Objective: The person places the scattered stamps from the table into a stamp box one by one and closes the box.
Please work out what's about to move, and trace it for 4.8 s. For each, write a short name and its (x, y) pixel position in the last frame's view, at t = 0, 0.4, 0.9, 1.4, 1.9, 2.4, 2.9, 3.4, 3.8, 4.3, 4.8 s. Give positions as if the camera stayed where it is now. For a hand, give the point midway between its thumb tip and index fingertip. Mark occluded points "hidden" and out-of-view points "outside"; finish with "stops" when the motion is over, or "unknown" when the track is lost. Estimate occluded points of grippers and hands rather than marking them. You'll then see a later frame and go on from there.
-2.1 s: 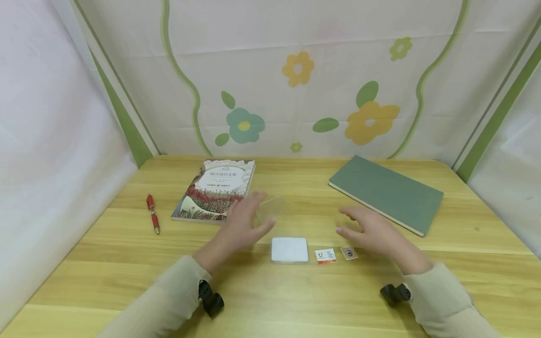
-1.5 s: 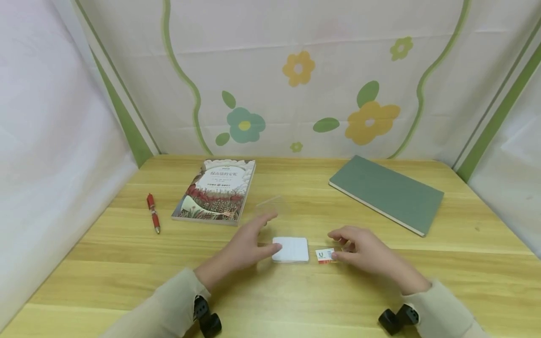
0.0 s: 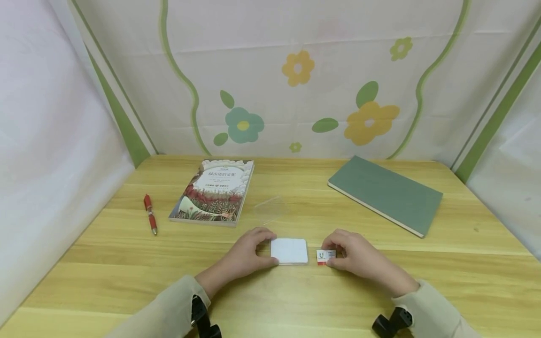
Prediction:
white stamp with red stripe: (325, 256) (325, 256) (320, 251) (306, 243) (295, 244) (284, 244) (280, 248) stops
right hand: (326, 259) (327, 254) (321, 247) (309, 240) (296, 240) (286, 242) (282, 246) (283, 248) (283, 245) (297, 238) (323, 237)

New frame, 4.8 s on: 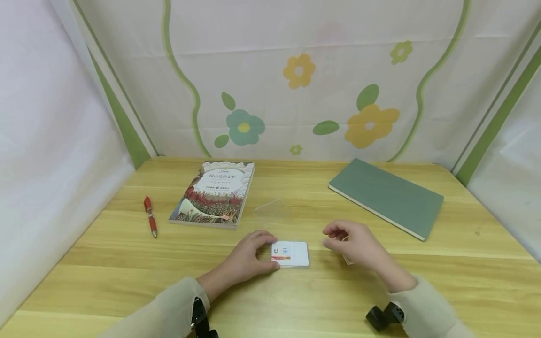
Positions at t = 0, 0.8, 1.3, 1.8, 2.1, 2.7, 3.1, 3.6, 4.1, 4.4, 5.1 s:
small beige stamp: (349, 259) (349, 259) (349, 256) (350, 257) (349, 256) (332, 252) (316, 252) (302, 252) stops
left hand: (279, 256) (278, 257) (278, 256) (279, 256) (279, 257) (279, 256) (279, 256) (279, 256) (279, 257) (278, 256) (273, 235)
right hand: (324, 240) (352, 253) (350, 257) (353, 257) (351, 255) (334, 250) (318, 250) (304, 250) (300, 252) (300, 252) (305, 228)

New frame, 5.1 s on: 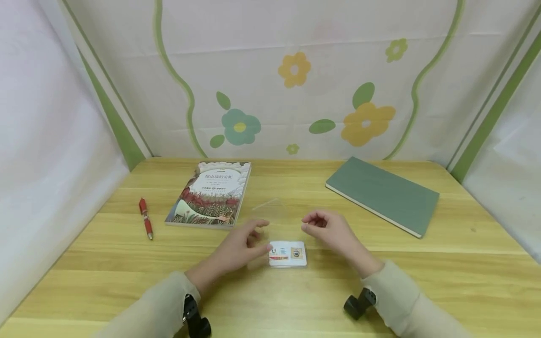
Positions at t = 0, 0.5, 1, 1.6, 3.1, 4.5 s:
clear plastic box lid: (268, 211) (268, 211) (268, 211) (270, 212) (287, 234) (287, 256)
left hand: (270, 236) (261, 210) (263, 213) (263, 214) (277, 237) (277, 257)
right hand: (303, 228) (292, 209) (281, 208) (278, 210) (299, 237) (299, 260)

